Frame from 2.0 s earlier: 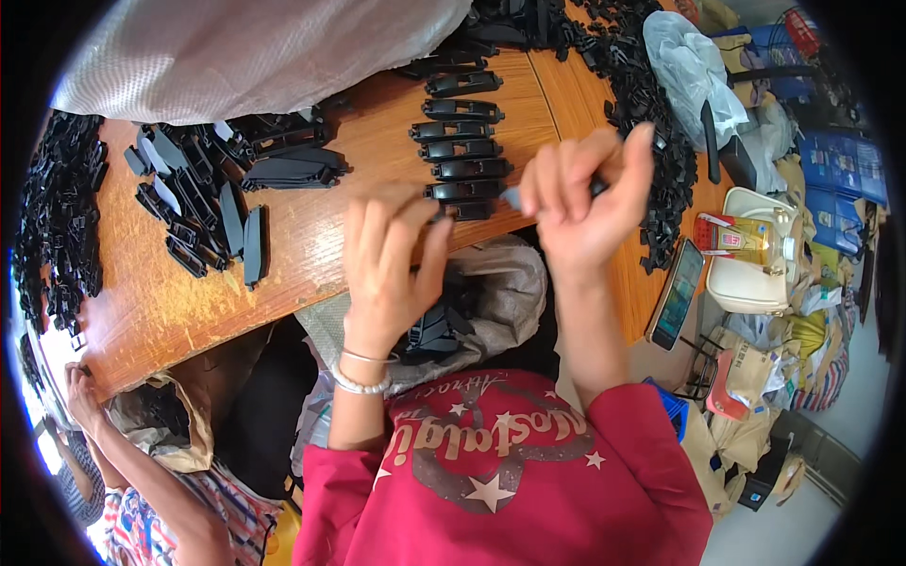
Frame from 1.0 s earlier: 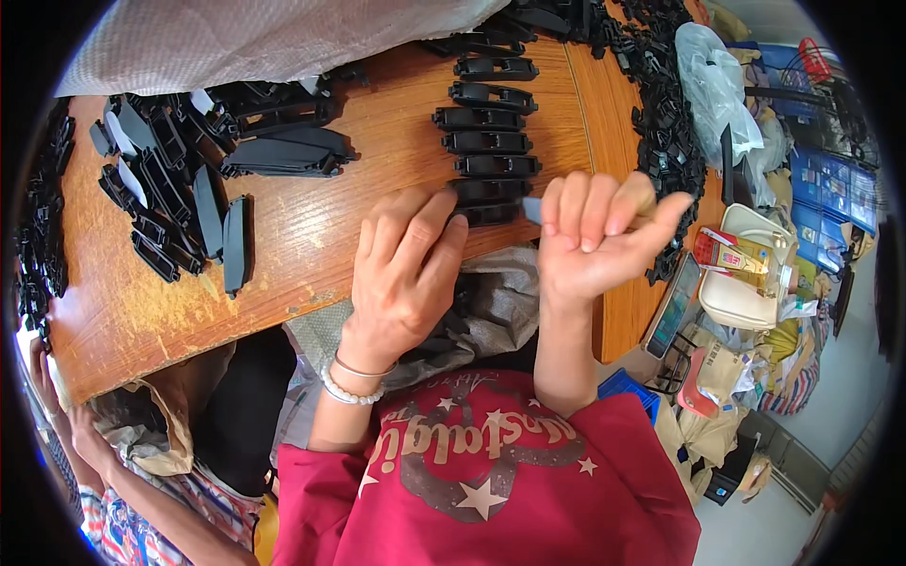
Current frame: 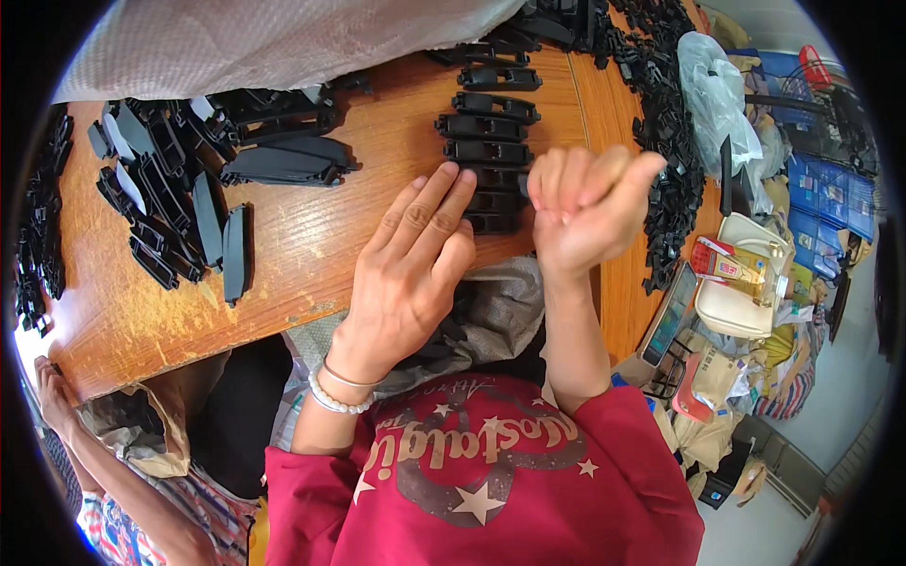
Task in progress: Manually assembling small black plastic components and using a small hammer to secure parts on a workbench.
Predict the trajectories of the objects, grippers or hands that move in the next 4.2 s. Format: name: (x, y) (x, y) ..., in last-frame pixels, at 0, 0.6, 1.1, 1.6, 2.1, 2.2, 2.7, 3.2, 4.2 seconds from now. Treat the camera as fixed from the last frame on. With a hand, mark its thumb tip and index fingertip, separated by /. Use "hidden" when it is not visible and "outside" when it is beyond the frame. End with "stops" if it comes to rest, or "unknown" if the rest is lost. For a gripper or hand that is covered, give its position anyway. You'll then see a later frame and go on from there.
small hammer: (529, 185) (521, 179) hidden hidden hidden hidden (533, 75) (673, 243) (651, 356)
bunch of assembled black plastic parts: (488, 149) (488, 149) (488, 149) (488, 149) (488, 149) (488, 149) (488, 149) (511, 164) (477, 312)
left hand: (457, 240)/(454, 238) (473, 249)/(458, 241) (498, 238)/(475, 207) (519, 243)/(483, 174) (548, 228)/(495, 141) (558, 220)/(501, 132) (553, 214)/(495, 132) (543, 212)/(500, 117) (436, 333)/(434, 330)
right hand: (676, 164)/(598, 203) (677, 145)/(598, 187) (663, 115)/(589, 164) (669, 96)/(595, 133) (640, 49)/(585, 102) (659, 52)/(599, 97) (649, 27)/(597, 72) (776, 262)/(729, 277) (689, 315)/(697, 296)

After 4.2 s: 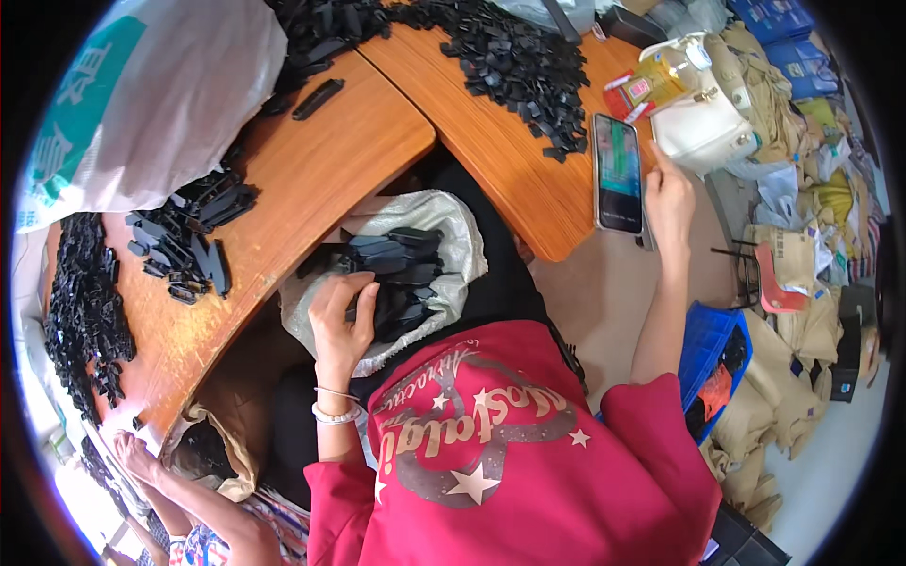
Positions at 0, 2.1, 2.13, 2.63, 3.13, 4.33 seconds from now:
long black plastic shell: hidden (376, 220) (374, 222) (384, 216) (418, 222) (392, 256)
left hand: (369, 283)/(365, 281) (391, 230)/(389, 202) (391, 231)/(389, 203) (370, 218)/(385, 204) (423, 234)/(411, 217) (369, 229)/(416, 209)
right hand: (656, 169)/(651, 144) (468, 139)/(449, 119) (464, 139)/(448, 119) (498, 148)/(490, 142) (432, 212)/(425, 204) (418, 243)/(407, 227)

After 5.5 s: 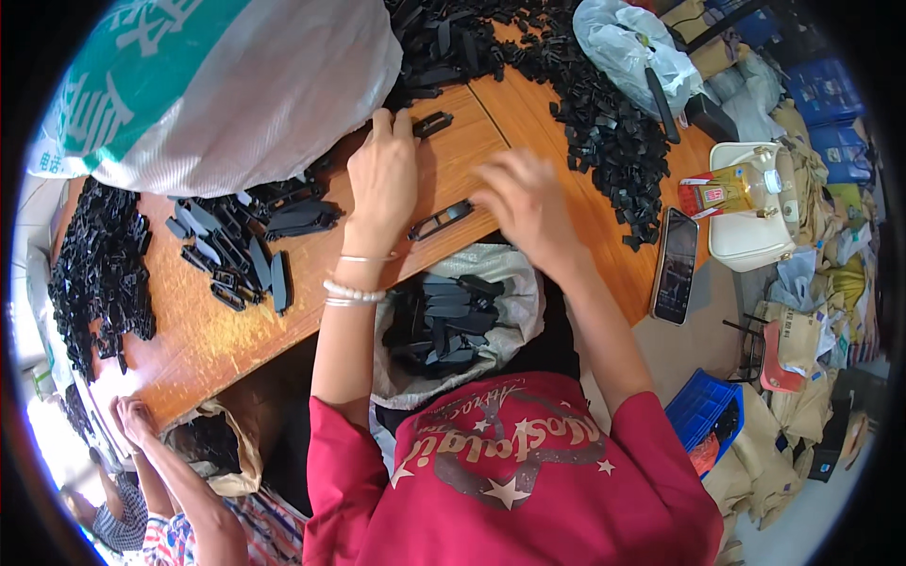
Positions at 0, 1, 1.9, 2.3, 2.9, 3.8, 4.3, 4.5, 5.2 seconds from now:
large white and green woven sack: (219, 92) (197, 88) (251, 106) (233, 67) (237, 85) stops
heap of small black plastic clips: (602, 120) (602, 120) (602, 120) (602, 120) (546, 60) (526, 70) (539, 106) (549, 108) (592, 131)
left hand: (405, 140)/(404, 127) (158, 179)/(151, 182) (162, 121)/(121, 137) (145, 122)/(99, 149) (551, 256)/(563, 202) (562, 249)/(571, 196) (561, 230)/(567, 185) (560, 225)/(559, 182) (495, 124)/(487, 105)
right hand: (479, 197)/(481, 177) outside (404, 3)/(381, 6) (436, 11)/(425, 6) outside outside (505, 23)/(499, 15) (522, 28)/(516, 18) (566, 190)/(578, 187)

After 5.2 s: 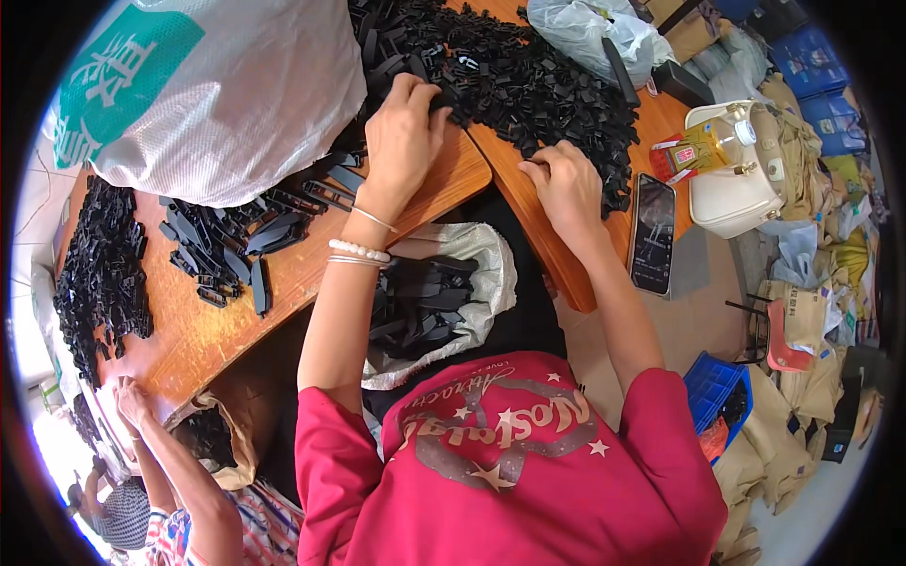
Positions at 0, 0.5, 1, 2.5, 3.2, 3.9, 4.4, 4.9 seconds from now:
long black plastic shell: hidden (437, 261) (435, 287) (384, 211) stops
long black plastic shell: hidden hidden hidden (321, 197) (349, 254) (429, 280) (445, 284) (441, 284)
left hand: (444, 110)/(434, 93) (427, 249)/(441, 223) (450, 279)/(444, 250) (316, 211)/(312, 187) (318, 275)/(329, 249) (409, 286)/(422, 239) (439, 295)/(446, 255) (444, 298)/(444, 253)
right hand: (527, 167)/(539, 163) (511, 203)/(506, 184) (468, 270)/(457, 256) (540, 166)/(533, 149) (541, 165)/(546, 157) (488, 227)/(482, 214) (479, 262)/(467, 245) (476, 289)/(453, 257)

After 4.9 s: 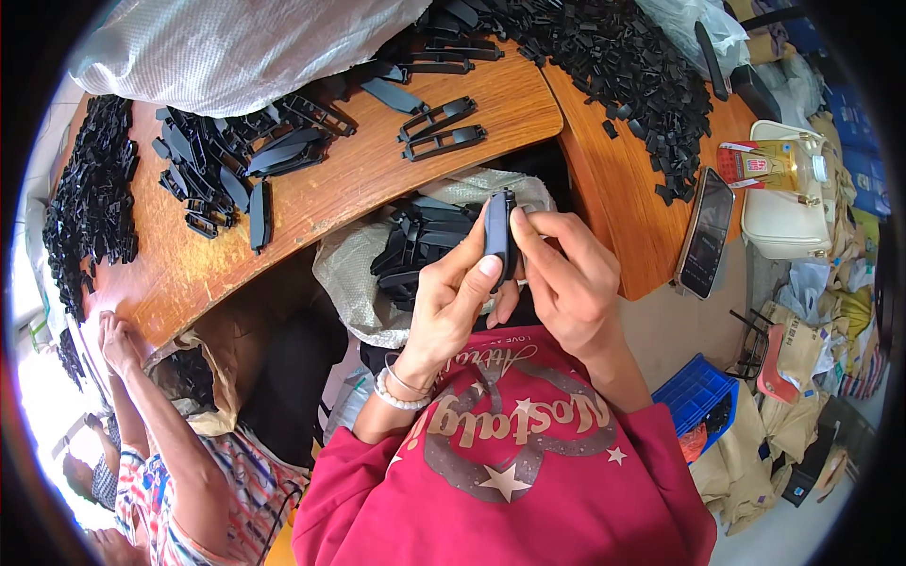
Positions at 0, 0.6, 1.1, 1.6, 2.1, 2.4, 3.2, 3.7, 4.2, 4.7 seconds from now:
long black plastic shell: (498, 241) (446, 162) (445, 132) stops
long black plastic shell: (394, 96) (396, 91) (363, 159) (437, 237) (470, 243) (469, 250) (467, 243) (445, 166) (444, 156) (443, 146)
long black plastic shell: hidden hidden (440, 65) (440, 65) (440, 65) (440, 65) (440, 65) (446, 65) (430, 122) (459, 238)
left hand: (494, 257)/(497, 202) (388, 123)/(408, 85) (333, 180)/(352, 146) (426, 253)/(434, 194) (484, 250)/(463, 195) (460, 244)/(465, 204) (451, 227)/(485, 225) (415, 71)/(418, 58) (419, 154)/(392, 122) (444, 230)/(467, 199)
right hand: (530, 252)/(519, 211) (486, 177)/(474, 150) (592, 127)/(596, 121) (600, 144)/(604, 128) (489, 226)/(497, 213) (491, 234)/(493, 220) (495, 249)/(478, 222) (468, 177)/(473, 153) (596, 115)/(592, 95) (578, 136)/(585, 127)

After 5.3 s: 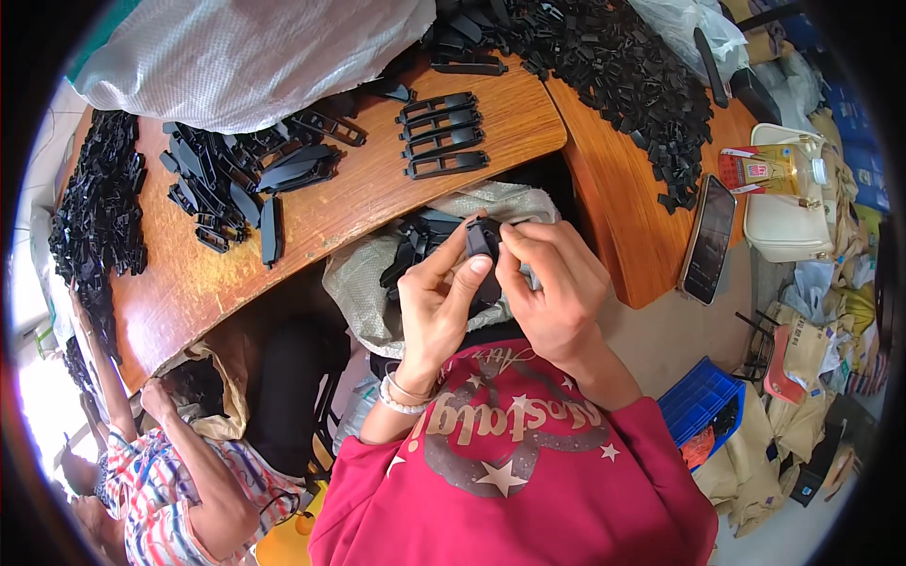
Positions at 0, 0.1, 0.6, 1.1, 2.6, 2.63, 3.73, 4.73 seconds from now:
long black plastic shell: (483, 258) (481, 259) (490, 252) (472, 259) (445, 160) stops
long black plastic shell: hidden hidden hidden hidden (460, 236) (467, 244) (471, 263) (469, 257)
left hand: (485, 255)/(470, 212) (485, 255)/(470, 214) (496, 255)/(475, 212) (475, 240)/(495, 227) (428, 243)/(438, 218) (441, 246)/(451, 224) (449, 248)/(488, 234) (455, 253)/(472, 226)
right hand: (510, 241)/(511, 229) (506, 246)/(504, 230) (525, 243)/(518, 226) (507, 268)/(492, 231) (621, 130)/(624, 122) (619, 129)/(623, 122) (520, 234)/(516, 222) (489, 241)/(482, 229)

